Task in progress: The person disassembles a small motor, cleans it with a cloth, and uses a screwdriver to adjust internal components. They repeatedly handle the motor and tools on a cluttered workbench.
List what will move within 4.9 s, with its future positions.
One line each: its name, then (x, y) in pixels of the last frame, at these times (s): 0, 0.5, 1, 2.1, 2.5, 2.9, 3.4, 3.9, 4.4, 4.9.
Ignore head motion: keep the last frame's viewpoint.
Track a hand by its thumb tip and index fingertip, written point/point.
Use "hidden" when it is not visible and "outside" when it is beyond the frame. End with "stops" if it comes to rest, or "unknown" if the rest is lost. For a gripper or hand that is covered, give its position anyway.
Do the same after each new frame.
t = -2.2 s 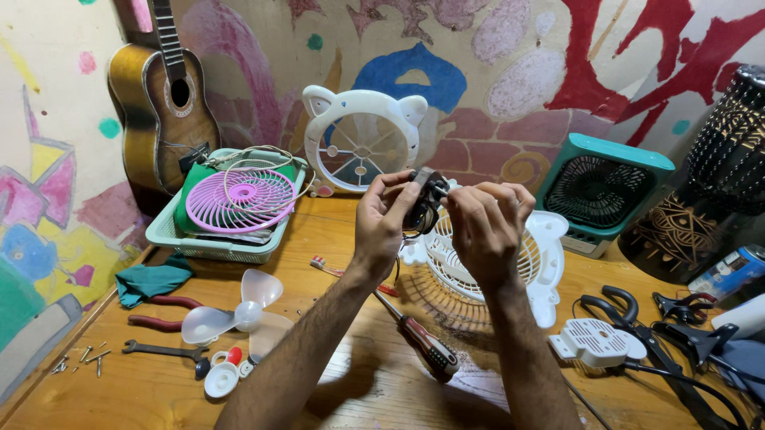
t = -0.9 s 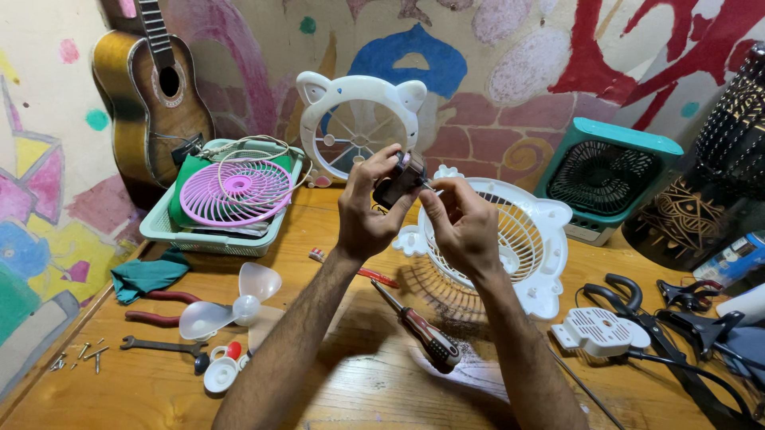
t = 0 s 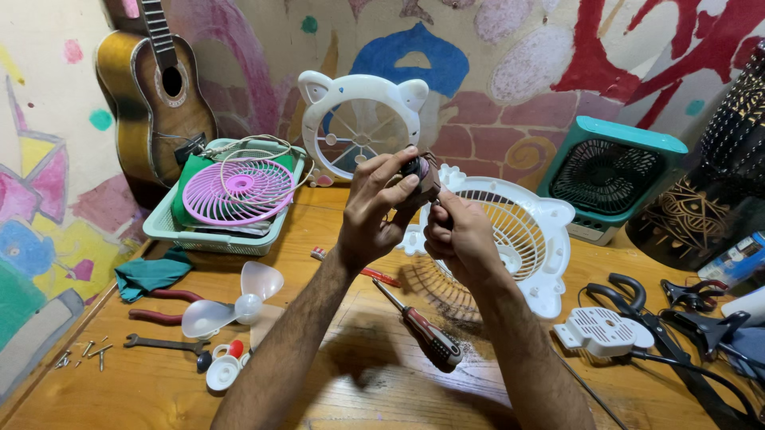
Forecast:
small black fan motor: (416, 183) (401, 179) (407, 179) (407, 178) (409, 182) (408, 179) (404, 179) (402, 180) (405, 181) (409, 181)
left hand: (422, 196)/(416, 179) (420, 189)/(397, 159) (426, 191)/(400, 161) (420, 191)/(405, 161) (421, 198)/(411, 160) (422, 192)/(408, 158) (420, 189)/(402, 158) (419, 189)/(401, 161) (423, 192)/(405, 162) (415, 193)/(413, 161)
right hand: (444, 188)/(446, 219) (436, 194)/(449, 191) (439, 192)/(447, 189) (434, 194)/(442, 189) (432, 197)/(429, 209) (437, 191)/(436, 189) (428, 200)/(439, 188) (427, 194)/(442, 188) (430, 194)/(438, 191) (433, 195)/(435, 191)

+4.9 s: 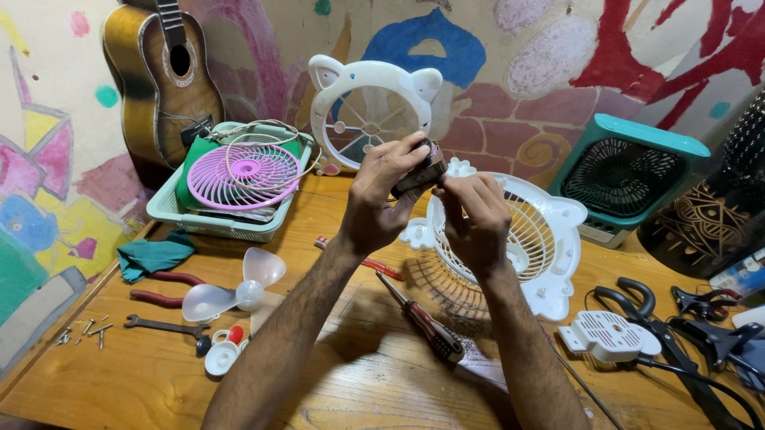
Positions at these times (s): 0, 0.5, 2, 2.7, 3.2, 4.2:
small black fan motor: (418, 171) (419, 171) (425, 192) (423, 197) (419, 185) (431, 176)
left hand: (423, 183)/(423, 150) (427, 185)/(422, 150) (435, 195)/(429, 169) (423, 187)/(424, 172) (421, 184)/(416, 163) (429, 188)/(430, 152)
right hand: (442, 187)/(444, 183) (435, 190)/(446, 180) (449, 185)/(456, 161) (439, 187)/(447, 185) (440, 189)/(450, 181) (444, 191)/(455, 189)

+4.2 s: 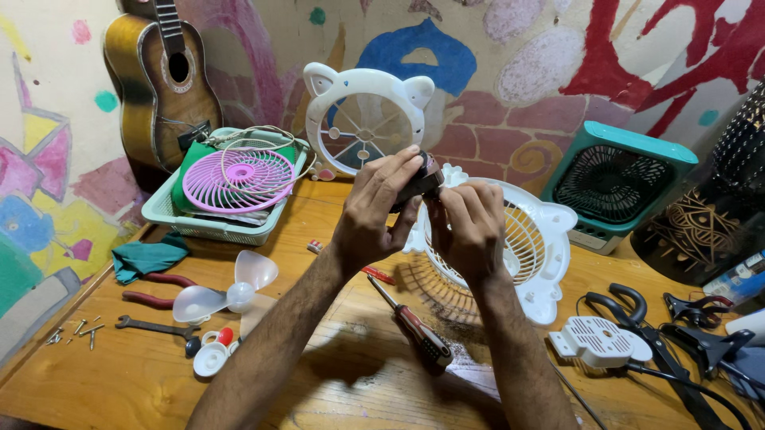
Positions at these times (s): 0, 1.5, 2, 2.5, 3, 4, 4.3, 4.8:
small black fan motor: (417, 182) (411, 201) (389, 208) (338, 249) (336, 264) (301, 255) (299, 254) (246, 241)
screwdriver with thick red and black handle: (409, 320) (409, 320) (409, 320) (409, 320) (398, 311) (369, 282) (375, 283) (335, 260)
left hand: (415, 193)/(414, 158) (417, 231)/(426, 174) (403, 236)/(401, 187) (356, 272)/(345, 235) (350, 284)/(335, 254) (318, 265)/(296, 237) (312, 263)/(289, 232) (267, 245)/(228, 219)
right hand: (430, 196)/(440, 194) (424, 218)/(433, 173) (411, 211)/(404, 191) (396, 305)/(397, 294) (401, 323)/(409, 308) (390, 300)/(373, 282) (384, 307)/(399, 282) (365, 284)/(375, 263)

